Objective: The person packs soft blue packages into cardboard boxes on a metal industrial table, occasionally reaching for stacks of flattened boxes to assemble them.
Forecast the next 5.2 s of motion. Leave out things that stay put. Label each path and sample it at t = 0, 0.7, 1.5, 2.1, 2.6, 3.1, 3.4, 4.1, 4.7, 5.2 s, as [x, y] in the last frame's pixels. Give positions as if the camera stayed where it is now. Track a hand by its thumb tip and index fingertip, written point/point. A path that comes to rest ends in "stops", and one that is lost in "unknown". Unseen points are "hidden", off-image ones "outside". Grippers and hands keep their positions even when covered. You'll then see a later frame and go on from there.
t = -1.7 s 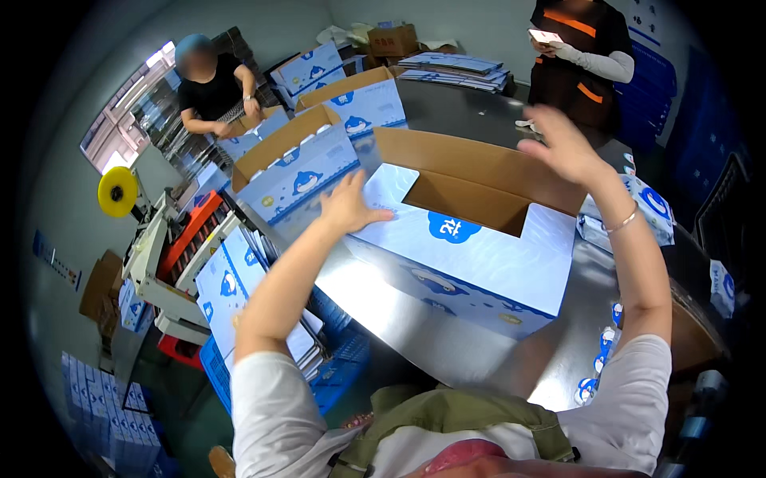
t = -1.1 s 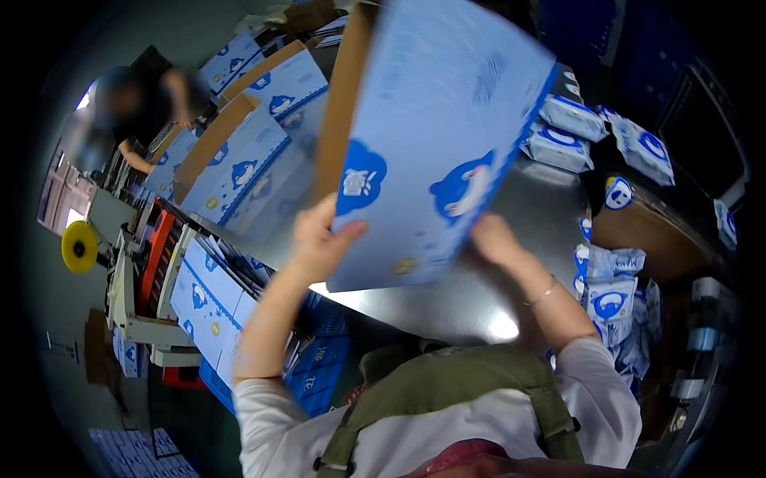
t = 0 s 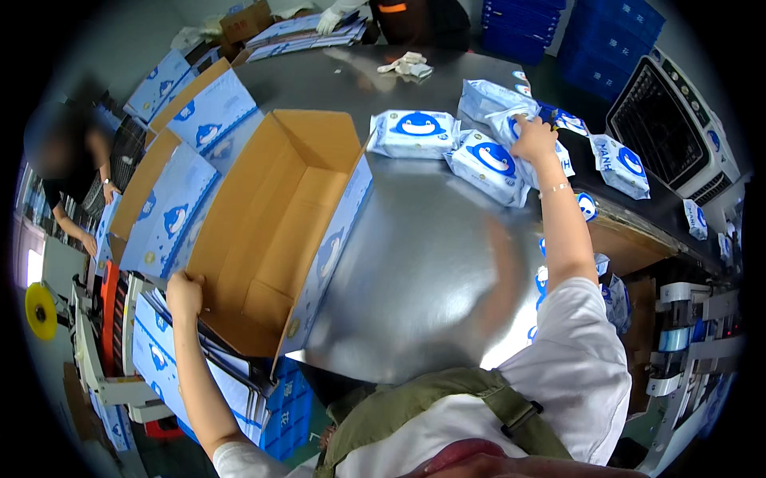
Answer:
blue printed cardboard box: [281, 233] [280, 256] [263, 242] [263, 242] [263, 242] [263, 242] [263, 242] [263, 242] [241, 260] [176, 210]
blue printed cardboard box: [180, 373] [180, 373] [180, 373] [180, 373] [180, 373] [180, 373] [180, 373] [180, 373] [180, 373] [200, 383]
soft blue wipes pack: [533, 143] [271, 184] [222, 295] stops
soft blue wipes pack: [488, 167] [488, 167] [488, 167] [431, 305] [442, 292] [430, 301] [416, 318] [226, 253] [214, 303] [214, 303]
soft blue wipes pack: [619, 166] [619, 166] [619, 166] [467, 238] [448, 249] [447, 258] [436, 272] [243, 205] [227, 276] [227, 276]
soft blue wipes pack: [695, 219] [695, 219] [584, 146] [482, 191] [459, 212] [456, 221] [448, 232] [269, 141] [279, 215] [279, 215]
soft blue wipes pack: [725, 249] [725, 249] [725, 249] [725, 249] [725, 249] [514, 155] [473, 203] [276, 121] [297, 186] [297, 186]
left hand: [199, 278]/[192, 278] [205, 258]/[207, 255] [425, 317]/[418, 253] [399, 340]/[404, 291] [420, 286]/[416, 262] [414, 322]/[415, 320] [420, 314]/[415, 305] [215, 258]/[215, 262] [246, 346]/[244, 334] [220, 421]/[212, 433]
right hand: [518, 153]/[517, 118] [299, 175]/[266, 172] [611, 167]/[605, 123] [509, 233]/[491, 194] [474, 236]/[453, 188] [513, 165]/[498, 139] [473, 193]/[457, 187] [304, 84]/[306, 79] [314, 302]/[328, 235] [197, 233]/[202, 196]

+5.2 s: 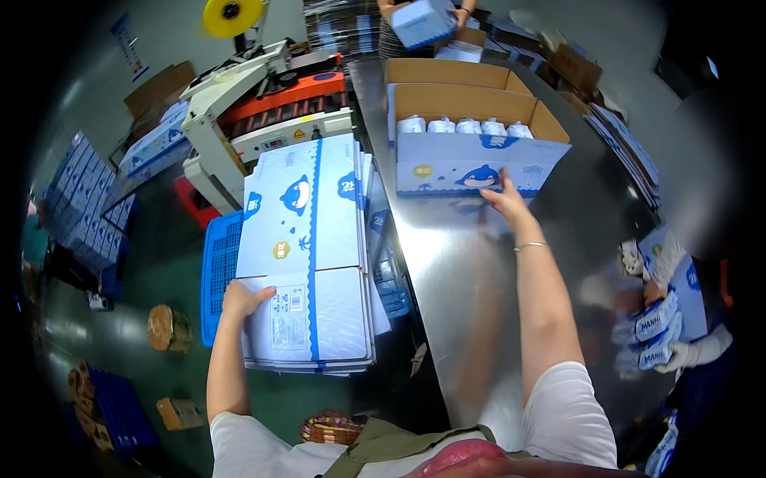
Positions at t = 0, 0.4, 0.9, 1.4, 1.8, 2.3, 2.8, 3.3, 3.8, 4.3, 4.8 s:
blue printed cardboard box: [473, 146] [466, 125] stops
blue printed cardboard box: [302, 251] [310, 239] [542, 316] [517, 426] [546, 432] [541, 407] [589, 344] [533, 302] [555, 273] [544, 280] [549, 285]
soft blue wipes pack: hidden hidden hidden hidden hidden hidden hidden hidden [638, 415] [680, 337] [506, 300]
left hand: [276, 297]/[247, 283] [241, 261]/[229, 265] [440, 476]/[446, 469] [513, 384]/[513, 303] [428, 475]/[506, 406] [498, 314]/[476, 270] [577, 411]/[583, 399] [447, 238]/[437, 235] [490, 253]/[540, 222] [524, 248]/[555, 224] [499, 231]/[526, 197]
right hand: [479, 192]/[502, 171] [457, 288]/[452, 277] [710, 348]/[689, 361] unknown

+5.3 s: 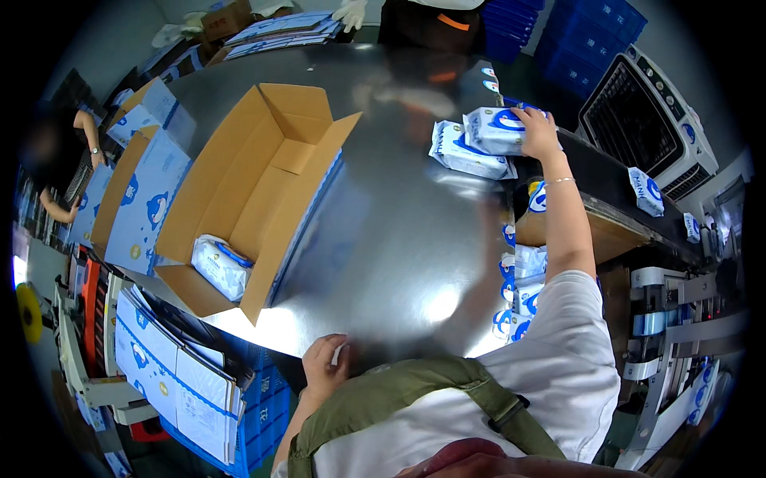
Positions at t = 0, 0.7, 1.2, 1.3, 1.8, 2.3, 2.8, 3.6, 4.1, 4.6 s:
blue printed cardboard box: [254, 203] [254, 203] [254, 203] [254, 203] [254, 203] [254, 203] [254, 203] [254, 203] [266, 184] [252, 239]
soft blue wipes pack: [469, 153] [381, 345] [378, 340] [367, 339] [375, 339] [369, 339] [369, 338] [310, 294] [232, 227] [232, 227]
soft blue wipes pack: [503, 130] [376, 312] [366, 293] [368, 294] [375, 293] [370, 295] [373, 293] [368, 263] [248, 198] [248, 198]
soft blue wipes pack: [646, 191] [646, 191] [646, 191] [646, 191] [646, 191] [646, 191] [437, 254] [416, 190] [257, 167] [257, 167]
soft blue wipes pack: [692, 227] [692, 227] [692, 227] [692, 227] [612, 168] [484, 116] [457, 218] [470, 140] [295, 127] [295, 127]
left hand: [345, 347]/[344, 339] [372, 360]/[378, 342] [359, 348]/[371, 288] [360, 353]/[372, 297] [356, 350]/[369, 299] [354, 350]/[372, 298] [349, 347]/[382, 302] [350, 320]/[275, 280] [280, 235]/[265, 239] [203, 318]/[205, 309]
right hand: [530, 146]/[514, 110] [420, 343]/[388, 306] [387, 277]/[374, 261] [393, 273]/[383, 264] [601, 183]/[614, 156] [499, 136]/[493, 100] [453, 266]/[442, 209] [497, 158]/[476, 129] [324, 135]/[327, 121] [361, 266]/[379, 203]

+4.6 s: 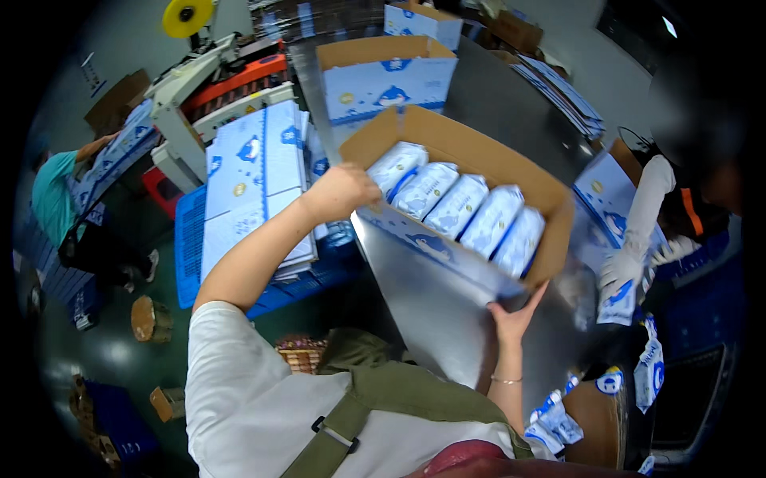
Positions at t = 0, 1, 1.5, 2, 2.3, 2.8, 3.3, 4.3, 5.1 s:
blue printed cardboard box: [455, 203] [380, 57] stops
blue printed cardboard box: [254, 185] [257, 197] [405, 155] [506, 248] [520, 228] [531, 243] [462, 216] [462, 183] [446, 174]
left hand: [366, 201]/[374, 198] [223, 221]/[200, 220] [386, 332]/[367, 311] [389, 219]/[441, 161] [457, 185]/[452, 131] [460, 301]/[458, 275] [457, 284]/[458, 263] [384, 145]/[379, 135] [367, 129]/[362, 123]
right hand: [493, 301]/[544, 279] [380, 220]/[389, 197] [547, 184]/[527, 178] [523, 301]/[536, 306] [597, 209]/[607, 188] [559, 360]/[593, 313] [498, 272]/[502, 250] [468, 237]/[482, 223] [472, 288]/[487, 274]

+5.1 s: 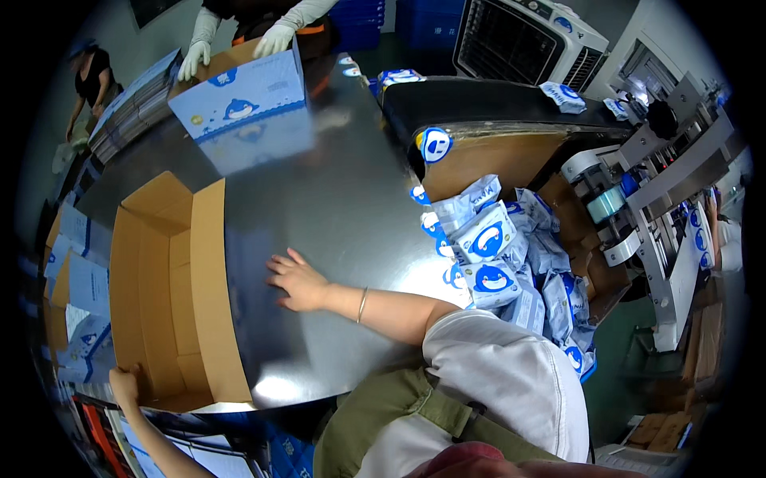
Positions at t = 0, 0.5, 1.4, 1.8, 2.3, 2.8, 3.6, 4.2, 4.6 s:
blue printed cardboard box: [177, 293] [177, 296] [178, 302] [189, 307] [204, 294] [196, 292] [187, 298] stops
soft blue wipes pack: [563, 97] [563, 97] [563, 97] [296, 196] [116, 328] [182, 375] stops
soft blue wipes pack: [616, 109] [616, 109] [616, 109] [616, 109] [616, 109] [616, 109] [616, 109] [616, 109] [328, 302]
soft blue wipes pack: hidden hidden [580, 104] [580, 104] [580, 104] [580, 104] [440, 84] [326, 124] [292, 268]
left hand: [133, 368]/[128, 369] [133, 369]/[127, 370] [138, 370]/[133, 374] [137, 369]/[131, 377] [130, 327]/[134, 335] [131, 357]/[116, 343] [331, 404]/[320, 388] [376, 464]/[369, 439] outside
right hand: [282, 304]/[270, 283] [281, 302]/[271, 285] [366, 124]/[340, 97] [364, 186]/[340, 156] [170, 255]/[164, 241] [314, 318]/[292, 297] [467, 93]/[445, 54] [358, 140]/[334, 113] [349, 282]/[305, 235]

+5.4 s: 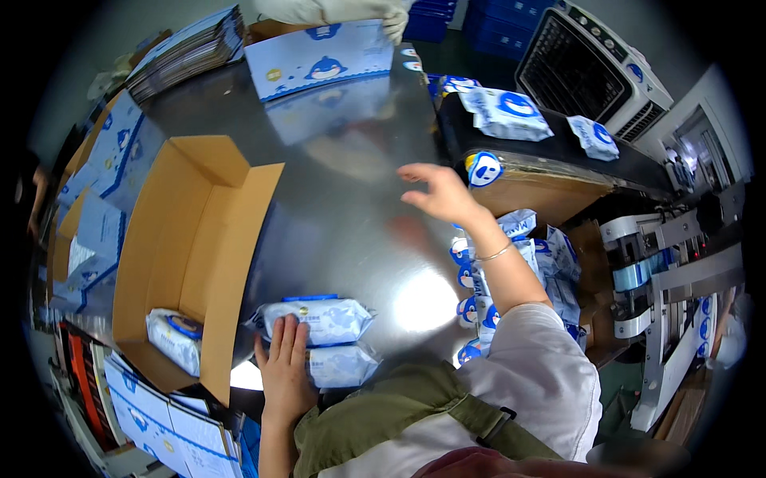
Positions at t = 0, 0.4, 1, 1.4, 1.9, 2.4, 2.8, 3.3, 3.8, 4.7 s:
blue printed cardboard box: [194, 263] [194, 263] [194, 263] [194, 263] [194, 263] [194, 263] [194, 263] [198, 304] [207, 304] [88, 293]
blue printed cardboard box: hidden hidden [130, 451] [130, 451] [130, 451] [130, 451] [130, 451] [130, 451] [130, 451] [95, 433]
soft blue wipes pack: [335, 366] [339, 365] [342, 364] [343, 366] [316, 327] [292, 332] [154, 297] [164, 336] [164, 336] hidden
soft blue wipes pack: [314, 321] [315, 319] [318, 319] [314, 319] [327, 285] [341, 271] [170, 244] [198, 297] [198, 297] hidden
soft blue wipes pack: [505, 114] [505, 114] [505, 114] [332, 278] [330, 228] [345, 239] [152, 211] [207, 286] [214, 305] hidden
soft blue wipes pack: [594, 137] [545, 120] [406, 115] [337, 233] [342, 186] [371, 200] [178, 156] [188, 351] [188, 351] hidden
left hand: [305, 369]/[301, 326] [308, 370]/[301, 327] [306, 372]/[304, 324] [308, 374]/[306, 329] [313, 364]/[277, 349] [355, 373]/[285, 342] [183, 295]/[173, 293] [197, 405]/[196, 378] [231, 333]/[222, 290] unknown
right hand: [408, 198]/[402, 171] [563, 126]/[560, 94] [431, 112]/[417, 87] [388, 231]/[358, 191] [351, 195]/[336, 170] [451, 192]/[424, 143] [203, 137]/[205, 108] [350, 297]/[335, 246] [294, 303]/[316, 252] [226, 351]/[215, 338]

